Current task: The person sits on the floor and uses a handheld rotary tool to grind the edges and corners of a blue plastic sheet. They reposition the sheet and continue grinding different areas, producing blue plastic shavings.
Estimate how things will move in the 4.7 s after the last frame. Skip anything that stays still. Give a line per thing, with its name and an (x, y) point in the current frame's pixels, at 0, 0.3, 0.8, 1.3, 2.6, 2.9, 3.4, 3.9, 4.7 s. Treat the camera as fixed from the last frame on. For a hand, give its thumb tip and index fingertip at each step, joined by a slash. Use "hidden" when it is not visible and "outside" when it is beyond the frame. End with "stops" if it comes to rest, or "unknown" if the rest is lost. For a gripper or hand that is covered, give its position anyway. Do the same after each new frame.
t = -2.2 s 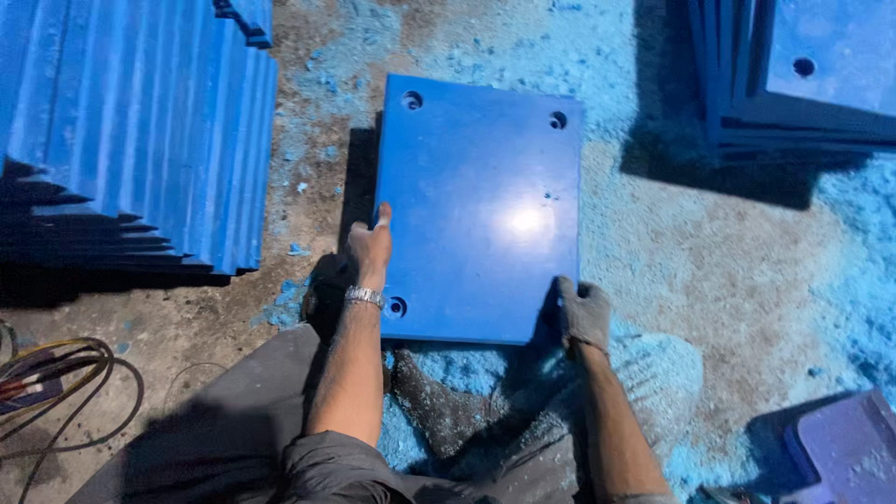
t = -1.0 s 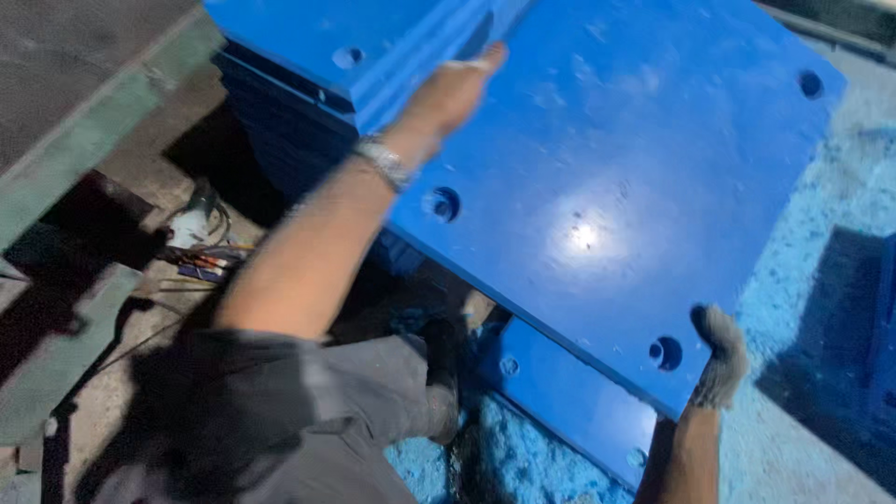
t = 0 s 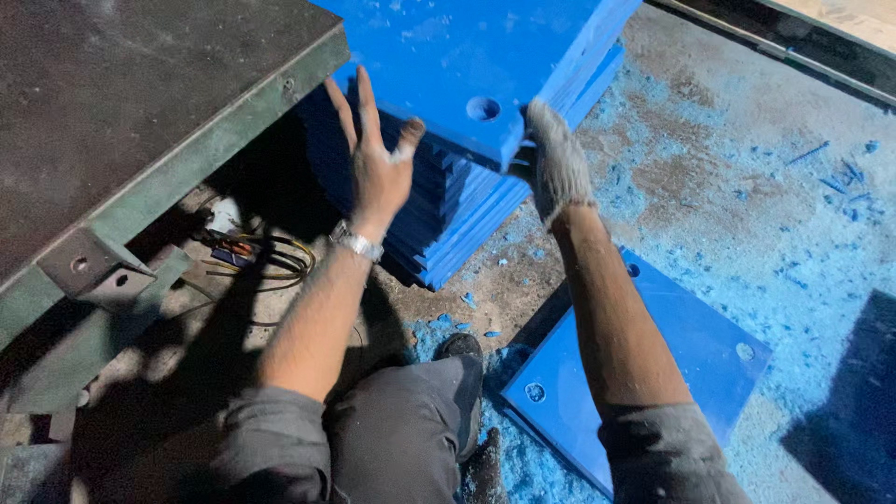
blue plastic sheet with corner holes: (469, 35) (452, 24) (421, 19) outside hidden hidden hidden hidden hidden
blue plastic sheet with corner holes: outside outside outside outside outside outside outside outside (740, 415)
left hand: (419, 124)/(352, 68) (386, 62)/(363, 15) (455, 102)/(431, 52) (426, 68)/(404, 22) (760, 482)/(748, 473) (762, 475)/(745, 472) outside/(721, 495) (754, 356)/(727, 356) (522, 306)/(500, 311)
right hand: (538, 98)/(524, 105) (570, 229)/(558, 231) (635, 326)/(621, 328) (645, 389)/(633, 392) outside (833, 489)/outside outside outside outside

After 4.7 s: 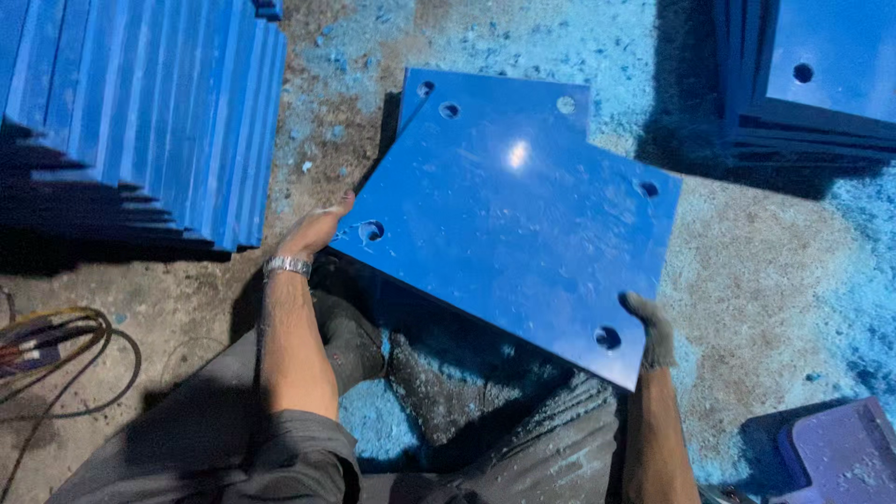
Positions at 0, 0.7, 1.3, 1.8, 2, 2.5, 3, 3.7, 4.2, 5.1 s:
blue plastic sheet with corner holes: (511, 217) (477, 198) (467, 177) (467, 179) (464, 181) (464, 185) (466, 184) (467, 185) (467, 182) (484, 190)
left hand: (349, 194)/(346, 206) (348, 258)/(326, 298) (359, 266)/(351, 257) (384, 215)/(388, 225) (403, 214)/(389, 230) (379, 275)/(382, 266) (338, 231)/(328, 237) (379, 266)/(369, 264) (382, 270)/(383, 267) (453, 228)/(453, 219)
right hand: (636, 306)/(628, 310) (611, 235)/(607, 236) (537, 236)/(547, 221) (537, 238)/(546, 225) (534, 235)/(543, 224) (536, 240)/(541, 224) (535, 238)/(542, 226) (539, 240)/(544, 226) (535, 238)/(542, 227) (620, 239)/(631, 232)

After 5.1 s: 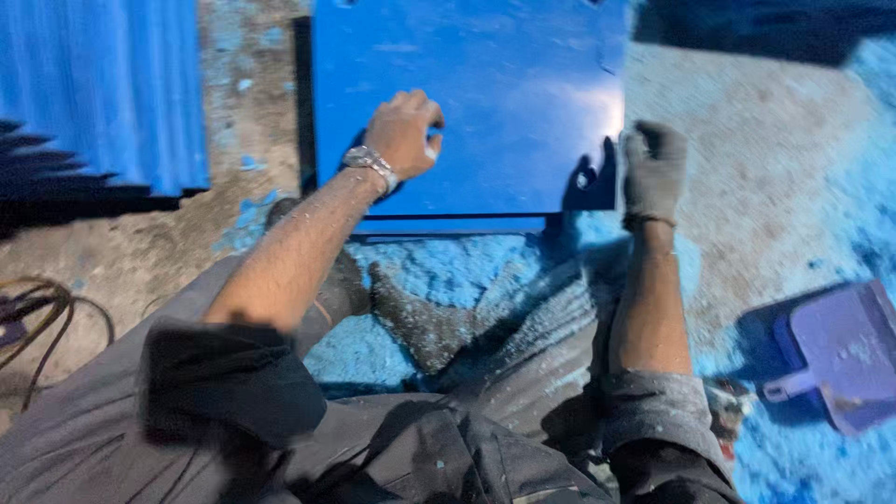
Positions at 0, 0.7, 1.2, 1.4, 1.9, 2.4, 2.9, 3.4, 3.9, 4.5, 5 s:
blue plastic sheet with corner holes: (469, 87) (436, 71) (428, 78) (439, 75) (444, 79) (448, 77) (448, 75) (443, 77) (440, 77) (445, 76) (452, 79)
left hand: (435, 139)/(434, 128) (560, 170)/(560, 166) (544, 180)/(556, 176) (553, 180)/(554, 175) (555, 178)/(558, 176) (548, 184)/(562, 173) (561, 168)/(566, 162) (552, 180)/(563, 172) (550, 174)/(560, 170) (566, 169)/(567, 163) (558, 186)/(567, 177)
right hand: (630, 135)/(643, 126) (596, 171)/(594, 181) (595, 165)/(595, 168) (599, 166)/(598, 171) (599, 164)/(599, 166) (602, 165)/(601, 168) stops

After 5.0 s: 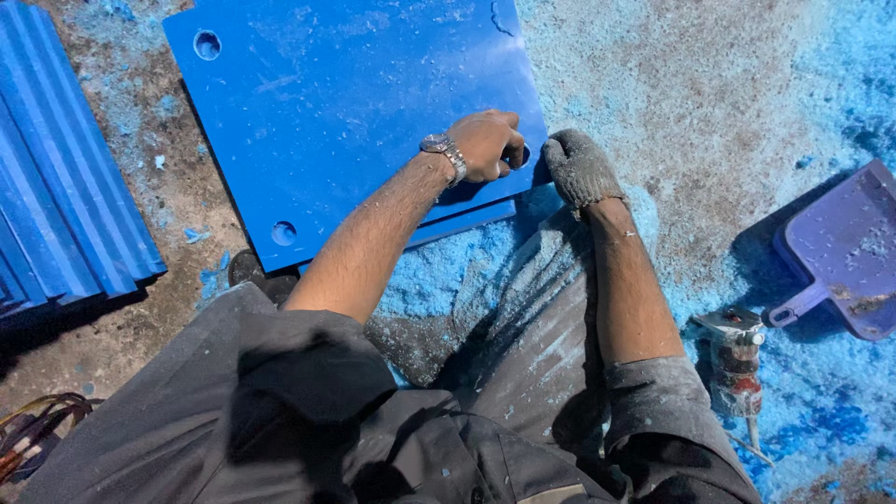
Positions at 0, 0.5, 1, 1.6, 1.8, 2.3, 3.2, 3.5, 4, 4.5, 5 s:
blue plastic sheet with corner holes: (363, 99) (358, 100) (357, 101) (355, 101) (355, 102) (354, 100) (353, 99) (356, 97) (356, 100) (353, 120) (355, 122)
left hand: (506, 179)/(514, 166) (522, 155)/(522, 162) (498, 145)/(489, 132) (515, 133)/(509, 126) (516, 163)/(511, 142) (526, 155)/(507, 148) (517, 155)/(516, 159) (504, 161)/(507, 160) (466, 17)/outside outside outside
right hand: (551, 145)/(553, 149) (547, 147)/(551, 146) (545, 146)/(549, 148) (544, 147)/(548, 150) (545, 145)/(548, 147) (545, 144)/(547, 145) (541, 144)/(546, 142) (544, 142)/(549, 144) (493, 63)/(526, 55) (490, 84)/(517, 86) (491, 83)/(519, 85)

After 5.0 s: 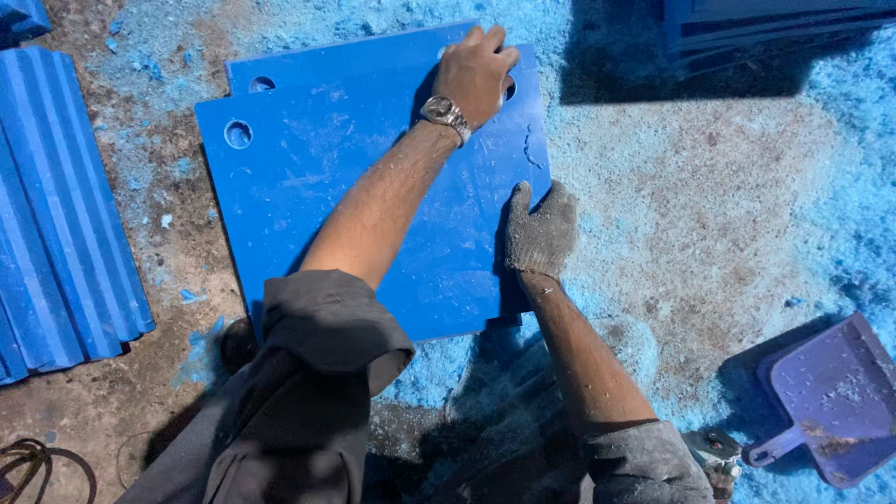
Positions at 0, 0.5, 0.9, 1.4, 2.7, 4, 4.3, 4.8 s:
blue plastic sheet with corner holes: (381, 203) (379, 197) (381, 196) (382, 200) (384, 200) (417, 200) (423, 193) (428, 185)
left hand: (504, 73)/(507, 61) (505, 77)/(509, 78) (510, 76)/(508, 75) (499, 76)/(504, 68) (492, 49)/(491, 42) (501, 86)/(481, 96) (258, 101)/(248, 92) (256, 115)/(256, 116)
right hand: (522, 186)/(548, 188) (524, 184)/(550, 184) (523, 183)/(547, 186) (524, 183)/(550, 183) (527, 181)/(553, 182) (536, 183)/(568, 186) (544, 180)/(572, 185) (545, 167)/(571, 178)

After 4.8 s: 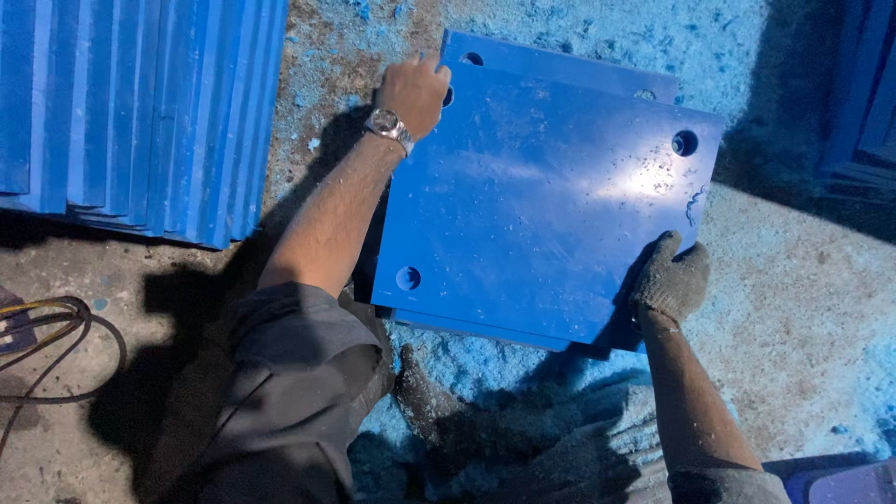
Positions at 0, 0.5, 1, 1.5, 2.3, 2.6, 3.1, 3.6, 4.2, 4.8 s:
left hand: (430, 82)/(429, 83) (423, 75)/(417, 76) (454, 109)/(445, 111) (445, 90)/(439, 79) (419, 69)/(415, 68) (426, 86)/(423, 82) (445, 87)/(441, 92) (430, 74)/(423, 75) (427, 76)/(422, 62) (430, 67)/(430, 61)

